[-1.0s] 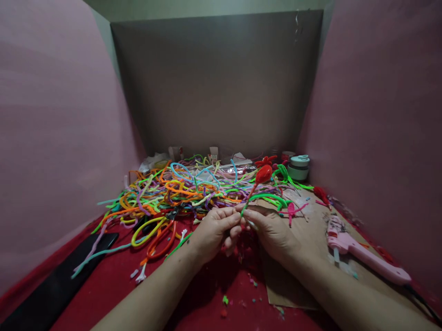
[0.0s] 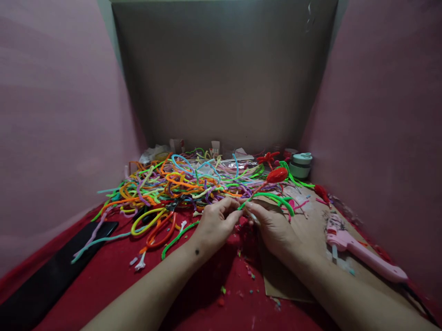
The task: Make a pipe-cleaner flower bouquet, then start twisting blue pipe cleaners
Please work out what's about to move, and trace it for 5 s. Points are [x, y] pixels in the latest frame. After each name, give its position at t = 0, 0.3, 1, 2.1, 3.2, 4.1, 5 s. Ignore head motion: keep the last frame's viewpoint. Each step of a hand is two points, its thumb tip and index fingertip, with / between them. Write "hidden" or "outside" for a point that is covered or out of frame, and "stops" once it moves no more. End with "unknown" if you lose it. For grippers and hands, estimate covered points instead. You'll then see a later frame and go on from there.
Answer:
left hand: [244, 212]/[246, 213] [246, 211]/[244, 217] [242, 214]/[240, 218] [239, 222]/[231, 222] [240, 220]/[239, 218] [245, 215]/[242, 225] [240, 210]/[240, 221]
right hand: [248, 205]/[245, 207] [247, 204]/[242, 206] [247, 205]/[244, 210] [245, 207]/[249, 215] [246, 207]/[249, 214] [246, 208]/[246, 212] [246, 209]/[244, 213]

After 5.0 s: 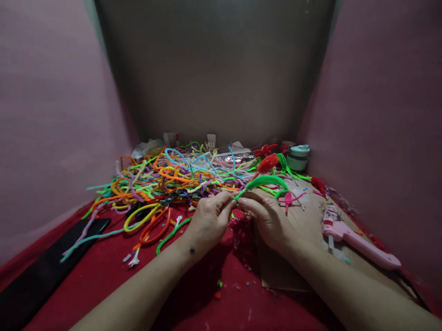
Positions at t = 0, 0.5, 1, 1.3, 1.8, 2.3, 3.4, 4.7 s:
left hand: [236, 204]/[236, 215] [240, 202]/[241, 210] [240, 212]/[241, 209] [233, 205]/[239, 211] [240, 202]/[239, 213] [241, 204]/[245, 216] [239, 201]/[239, 212] [239, 208]/[243, 218]
right hand: [242, 202]/[239, 206] [243, 203]/[246, 204] [242, 202]/[239, 198] [240, 201]/[233, 197] [240, 200]/[239, 201] [242, 202]/[239, 201] [240, 204]/[239, 203] [244, 205]/[245, 211]

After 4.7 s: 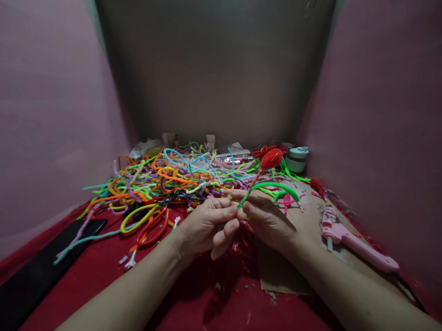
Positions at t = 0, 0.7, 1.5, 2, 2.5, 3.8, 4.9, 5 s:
left hand: [239, 210]/[242, 219] [236, 211]/[238, 211] [239, 210]/[241, 213] [242, 206]/[241, 215] [238, 213]/[240, 219] [237, 209]/[236, 219] stops
right hand: [244, 207]/[244, 213] [240, 201]/[235, 202] [241, 201]/[238, 199] [243, 205]/[236, 198] [240, 202]/[240, 203] [237, 206]/[229, 200] stops

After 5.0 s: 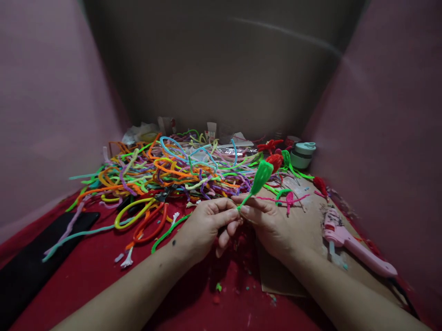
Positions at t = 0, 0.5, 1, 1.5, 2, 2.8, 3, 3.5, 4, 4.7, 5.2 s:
red pipe-cleaner tulip with green leaf: [250, 195] [251, 196] [247, 194] [249, 194] [252, 193] [240, 198] [238, 202] [235, 206] [240, 204] [234, 209] [232, 204]
small yellowish tape roll: hidden hidden hidden [253, 221] hidden hidden hidden hidden hidden [247, 252] [246, 243]
left hand: [241, 210]/[240, 219] [240, 209]/[240, 226] [233, 214]/[238, 217] [241, 209]/[241, 221] [244, 210]/[246, 225] [246, 215]/[236, 223] [245, 217]/[235, 229] [240, 216]/[231, 234] [244, 221]/[230, 221] [241, 230]/[236, 240] [242, 221]/[228, 228]
right hand: [242, 210]/[234, 200] [242, 209]/[237, 208] [242, 208]/[235, 207] [241, 210]/[232, 198] [244, 207]/[236, 199] [231, 231]/[229, 231] [230, 234]/[226, 231] [231, 240]/[231, 250] [231, 231]/[232, 241] [230, 246]/[241, 261] [231, 234]/[227, 242]

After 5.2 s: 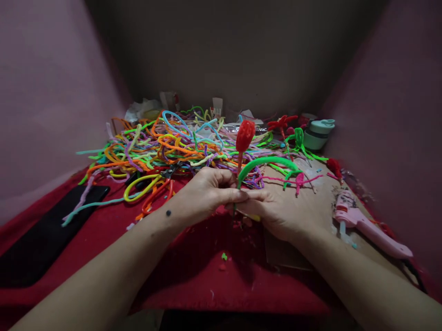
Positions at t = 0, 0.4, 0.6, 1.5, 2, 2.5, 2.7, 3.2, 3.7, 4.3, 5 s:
left hand: [250, 196]/[235, 202] [247, 204]/[234, 213] [245, 203]/[228, 212] [249, 196]/[242, 207] [252, 198]/[234, 209] [256, 194]/[237, 199] [249, 194]/[235, 206] [243, 193]/[241, 202] [244, 192]/[232, 198] [241, 199]/[231, 201] [243, 194]/[235, 203]
right hand: [238, 208]/[233, 216] [238, 222]/[237, 234] [237, 222]/[228, 226] [233, 217]/[226, 221] [235, 215]/[229, 221] [237, 207]/[232, 215] [239, 211]/[230, 221] [238, 214]/[227, 221] [236, 204]/[237, 216] [241, 211]/[240, 221] [243, 211]/[239, 221]

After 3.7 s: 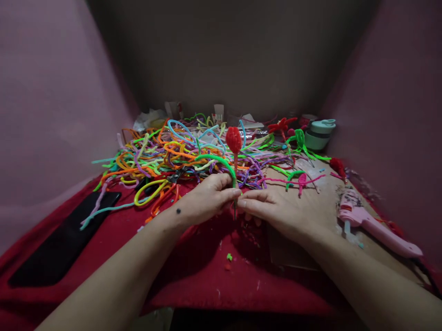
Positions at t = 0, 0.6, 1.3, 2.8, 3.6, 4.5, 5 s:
red pipe-cleaner tulip with green leaf: [235, 178] [235, 185] [239, 187] [242, 190] [241, 190] [237, 194] [239, 194]
red and yellow scissors: [163, 190] [163, 190] [163, 190] [148, 263] [206, 286] [213, 277] [213, 278]
small yellowish tape roll: hidden hidden hidden [260, 213] [251, 214] stops
left hand: [245, 194]/[234, 200] [244, 200]/[234, 202] [245, 195]/[238, 205] [160, 291]/[171, 283] [217, 306]/[233, 316] [232, 295]/[229, 319] [235, 289]/[222, 326]
right hand: [238, 206]/[240, 216] [243, 211]/[243, 221] [245, 211]/[242, 221] [250, 208]/[248, 213] [247, 214]/[246, 207] [247, 215]/[233, 202] [248, 216]/[234, 202]

